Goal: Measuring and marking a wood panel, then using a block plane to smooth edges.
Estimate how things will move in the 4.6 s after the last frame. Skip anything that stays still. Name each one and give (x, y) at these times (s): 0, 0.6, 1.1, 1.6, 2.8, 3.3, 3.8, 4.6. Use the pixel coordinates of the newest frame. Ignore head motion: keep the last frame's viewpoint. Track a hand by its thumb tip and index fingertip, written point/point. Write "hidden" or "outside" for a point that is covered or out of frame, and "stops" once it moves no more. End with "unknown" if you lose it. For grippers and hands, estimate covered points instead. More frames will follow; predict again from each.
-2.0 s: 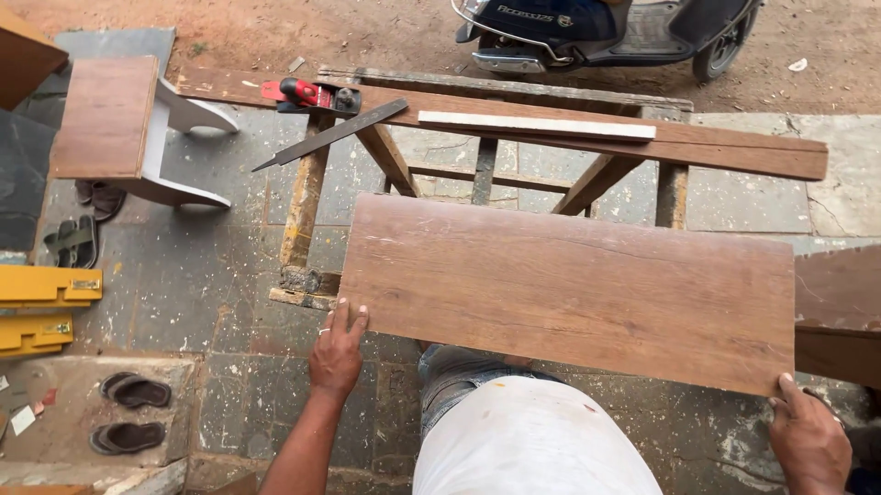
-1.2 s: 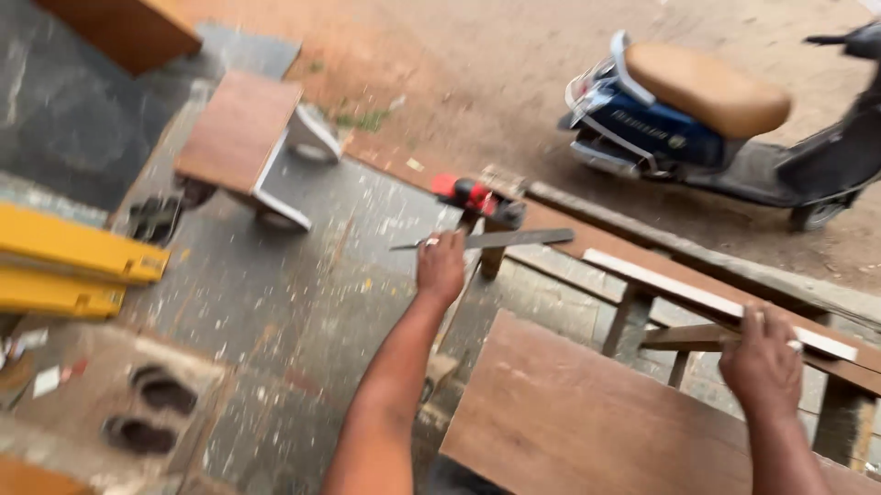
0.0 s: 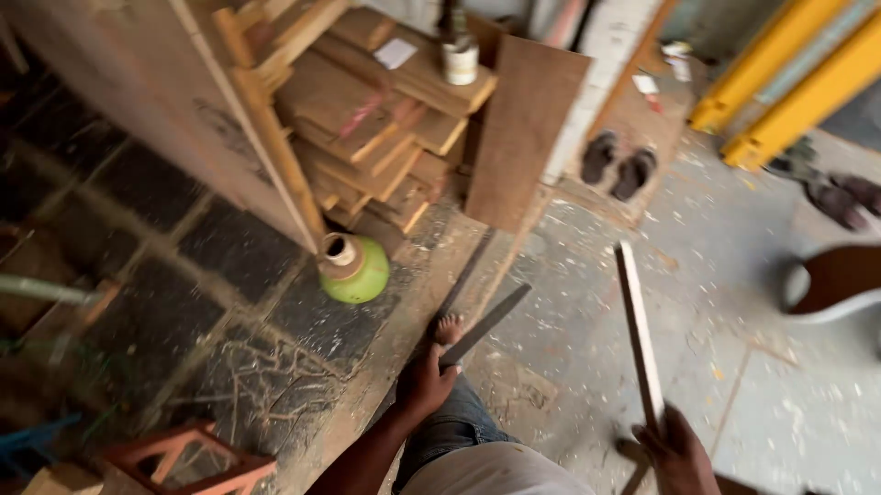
flat metal file: (476, 334) (331, 182) (327, 112) (332, 85) hidden hidden hidden hidden
short white wood strip: (641, 344) (372, 96) hidden hidden hidden hidden hidden hidden
left hand: (459, 370)/(443, 354) (345, 231)/(333, 235) (347, 148)/(335, 152) (402, 221)/(388, 208) outside outside outside outside
right hand: (645, 425)/(656, 404) (409, 144)/(413, 122) (502, 271)/(511, 263) (506, 399)/(518, 395) outside outside outside outside

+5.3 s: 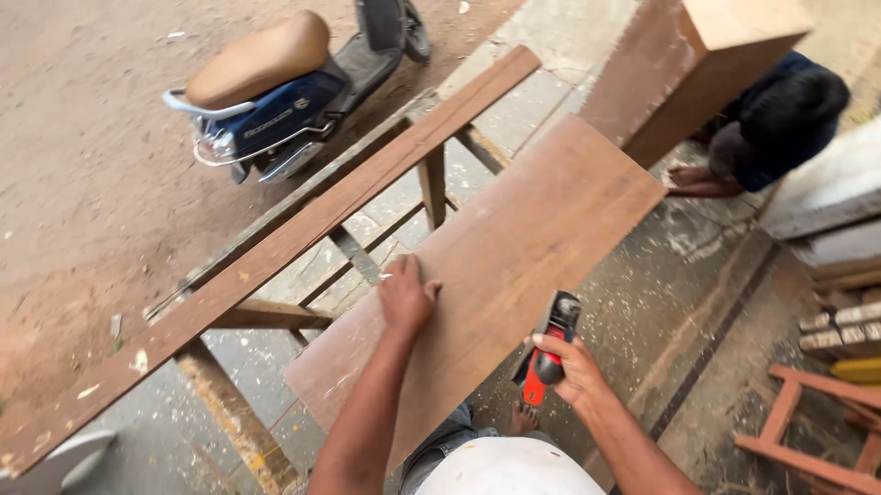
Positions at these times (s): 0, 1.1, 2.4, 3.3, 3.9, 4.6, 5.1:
brown laminated wood panel: (482, 282) (517, 303) (594, 331) (446, 270) (452, 250) (437, 275) (419, 286)
red and black block plane: (548, 349) (566, 357) (680, 409) outside outside outside (409, 430)
long narrow brown plank: (289, 241) (284, 239) (429, 340) (290, 484) stops
left hand: (440, 285)/(412, 258) (324, 244)/(287, 204) (371, 345)/(388, 339) (263, 378)/(257, 363) (294, 339)/(281, 322) (298, 351)/(286, 329) (353, 433)/(415, 378)
right hand: (535, 340)/(536, 331) (559, 350)/(564, 344) (676, 405)/(679, 386) outside outside outside (402, 424)/(419, 424)

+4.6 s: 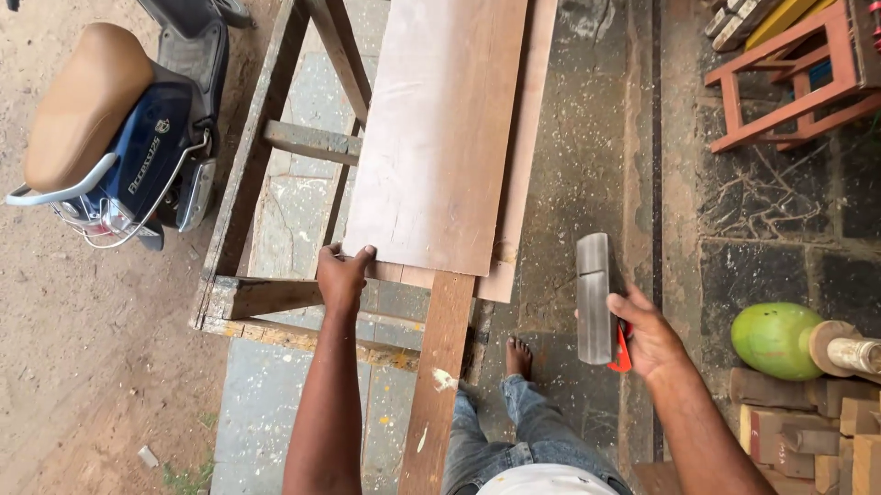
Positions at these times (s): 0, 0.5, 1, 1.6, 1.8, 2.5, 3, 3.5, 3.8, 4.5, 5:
brown laminated wood panel: (438, 117) (435, 119) (431, 137) (430, 138) (431, 141) (430, 151) (430, 131) (437, 111) (448, 89) (446, 60) (449, 57)
red and black block plane: (599, 302) (514, 236) (502, 231) (512, 173) (497, 266) (488, 296) (497, 233) (519, 100) (526, 96) (515, 148) (518, 187)
left hand: (372, 249)/(344, 248) (473, 267)/(491, 188) (470, 275)/(486, 188) (475, 272)/(490, 189) (476, 269)/(491, 191) (475, 266)/(492, 199) (477, 262)/(489, 194) (471, 260)/(488, 188) (500, 150)/(496, 95) (495, 149)/(505, 74) (490, 149)/(504, 73)
right hand: (614, 298)/(600, 277) (506, 233)/(518, 228) (489, 245)/(519, 206) (503, 190)/(528, 156) (487, 276)/(512, 240) (480, 298)/(503, 259) (488, 243)/(510, 209) (512, 103)/(537, 73) (513, 101)/(538, 70) (505, 150)/(524, 117) (506, 183)/(523, 159)

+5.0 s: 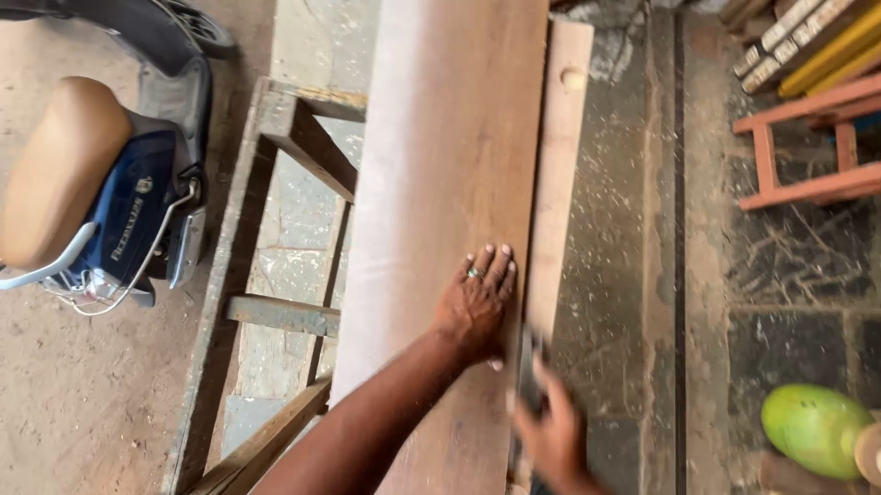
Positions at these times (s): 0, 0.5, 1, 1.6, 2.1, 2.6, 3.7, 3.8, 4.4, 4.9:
brown laminated wood panel: (440, 241) (448, 236) (449, 263) (439, 337) (429, 330) (433, 314) (435, 285) (440, 286) (436, 287) (433, 294)
red and black block plane: (530, 389) (546, 162) (548, 160) (537, 312) (537, 316) (527, 405) (530, 340) (551, 224) (537, 292) (555, 151)
left hand: (495, 368)/(511, 262) (494, 365)/(513, 262) (408, 284)/(342, 253) (390, 414)/(322, 375) (499, 378)/(505, 261) (502, 383)/(507, 263) (509, 360)/(510, 254) (507, 361)/(510, 253) (503, 349)/(511, 256) (509, 264)/(520, 152)
right hand: (516, 383)/(535, 346) (533, 150)/(557, 118) (534, 158)/(557, 121) (525, 313)/(549, 273) (524, 313)/(549, 274) (512, 402)/(538, 361) (522, 336)/(542, 305) (535, 224)/(557, 195) (528, 291)/(542, 265) (547, 138)/(570, 108)

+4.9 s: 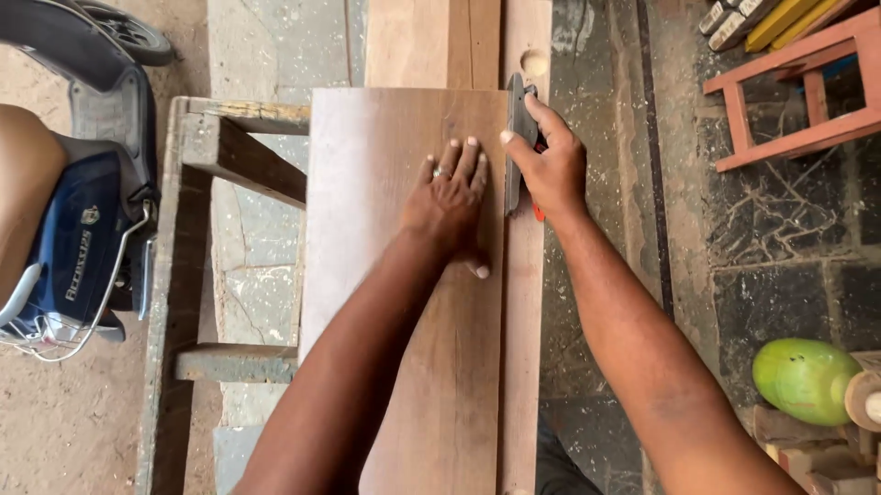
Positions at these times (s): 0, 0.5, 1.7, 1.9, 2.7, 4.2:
brown laminated wood panel: (399, 323) (397, 299) (398, 292) (402, 298) (392, 430) outside
red and black block plane: (519, 144) (511, 233) (515, 191) (519, 79) (643, 404) outside
left hand: (480, 278)/(479, 151) (483, 270)/(482, 144) (480, 267)/(483, 147) (480, 267)/(483, 140) outside outside
right hand: (507, 131)/(530, 93) (505, 219)/(521, 185) (505, 179)/(525, 145) (505, 61)/(527, 26) (651, 407)/(636, 364) outside/(497, 473)

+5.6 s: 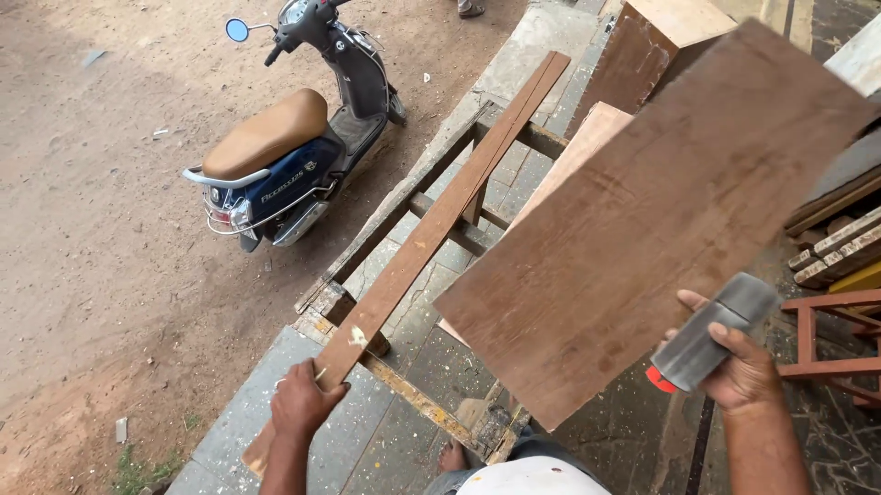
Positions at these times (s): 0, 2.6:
brown laminated wood panel: (661, 227) (486, 283)
long narrow brown plank: (420, 247) (629, 63)
left hand: (350, 388)/(315, 367) (386, 415)/(375, 388)
right hand: (714, 328)/(701, 292) (616, 235)/(619, 235)

